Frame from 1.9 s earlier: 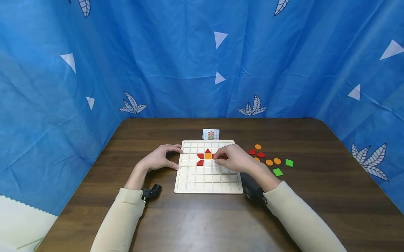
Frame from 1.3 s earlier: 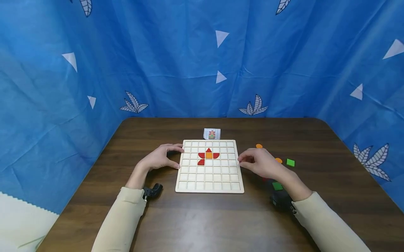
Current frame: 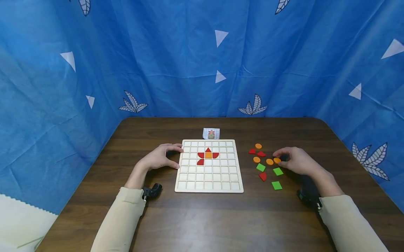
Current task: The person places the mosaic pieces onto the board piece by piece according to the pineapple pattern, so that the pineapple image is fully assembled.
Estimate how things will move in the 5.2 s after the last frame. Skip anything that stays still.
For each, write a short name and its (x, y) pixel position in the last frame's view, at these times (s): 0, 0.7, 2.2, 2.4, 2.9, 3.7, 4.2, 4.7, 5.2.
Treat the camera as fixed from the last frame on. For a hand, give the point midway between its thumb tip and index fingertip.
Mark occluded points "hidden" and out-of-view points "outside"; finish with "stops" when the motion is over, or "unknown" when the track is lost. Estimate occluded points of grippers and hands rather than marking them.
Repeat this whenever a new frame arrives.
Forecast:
orange round mosaic piece: (277, 160) (267, 154) (209, 157) (209, 161) stops
right hand: (277, 161) (266, 157) (207, 161) (207, 163) (208, 165) (217, 161) (241, 156) (261, 153) (260, 155)

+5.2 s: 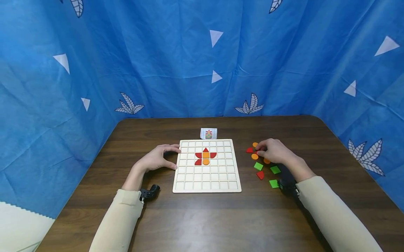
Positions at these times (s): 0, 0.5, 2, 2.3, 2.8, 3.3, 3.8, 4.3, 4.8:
red quarter-circle mosaic piece: (257, 153) (259, 152) (214, 159) stops
right hand: (258, 154) (259, 154) (212, 162) (212, 163) (213, 164) (210, 162) (211, 163) stops

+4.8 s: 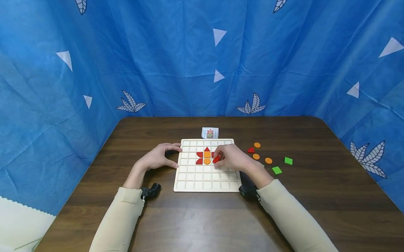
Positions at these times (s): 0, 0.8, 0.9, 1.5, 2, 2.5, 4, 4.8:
orange round mosaic piece: (268, 160) (268, 160) (268, 160) (268, 160) hidden hidden (268, 161) (242, 158)
right hand: (214, 164) (215, 166) (215, 166) (222, 165) (241, 168) (259, 166) (267, 164) (242, 161)

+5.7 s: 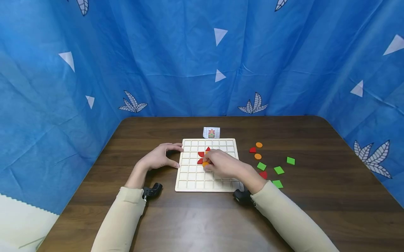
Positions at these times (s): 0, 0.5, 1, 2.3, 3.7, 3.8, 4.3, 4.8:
orange round mosaic piece: (258, 156) (258, 156) (258, 156) hidden (260, 158) (260, 158) (261, 157) (243, 158)
right hand: (204, 168) (199, 171) (199, 172) (252, 155) (260, 160) (260, 160) (261, 159) (242, 161)

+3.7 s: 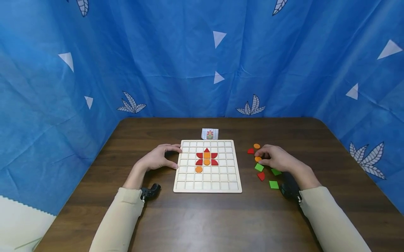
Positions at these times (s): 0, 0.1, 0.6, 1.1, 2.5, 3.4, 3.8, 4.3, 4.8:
orange round mosaic piece: (258, 159) (258, 159) (259, 158) (241, 159) (215, 168) stops
right hand: (258, 161) (258, 161) (259, 160) (240, 162) (213, 171) (218, 172) (236, 173) (259, 183) (274, 188)

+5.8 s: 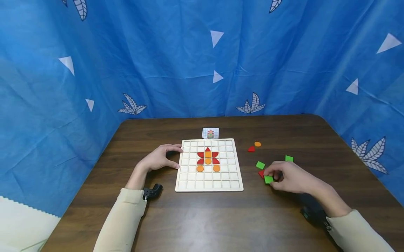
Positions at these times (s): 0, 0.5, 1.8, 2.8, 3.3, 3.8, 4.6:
green square mosaic piece: (269, 180) (242, 173) (208, 168) stops
right hand: (269, 182) (242, 177) (207, 171) (218, 175) (237, 173) (265, 169) (276, 170)

